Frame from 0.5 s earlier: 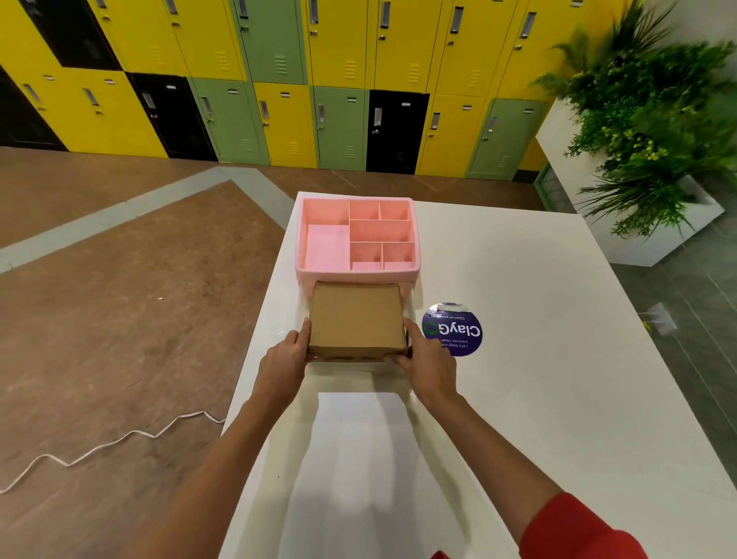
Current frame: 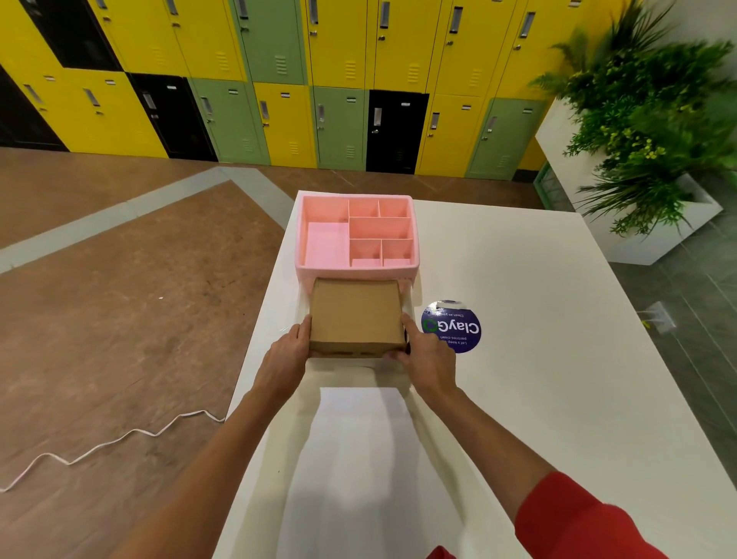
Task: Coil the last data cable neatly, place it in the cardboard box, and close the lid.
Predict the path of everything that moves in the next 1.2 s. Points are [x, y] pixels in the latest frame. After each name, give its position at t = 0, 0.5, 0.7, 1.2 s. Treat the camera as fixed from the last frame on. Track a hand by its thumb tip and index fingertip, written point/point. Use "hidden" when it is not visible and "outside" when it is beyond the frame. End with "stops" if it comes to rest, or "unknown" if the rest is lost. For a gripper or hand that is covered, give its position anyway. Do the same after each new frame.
left hand: [293, 354]/[303, 317] [321, 339]/[313, 333] [322, 349]/[303, 359] [322, 357]/[304, 345]
right hand: [389, 350]/[404, 315] [385, 341]/[394, 323] [381, 350]/[399, 338] [383, 351]/[405, 337]

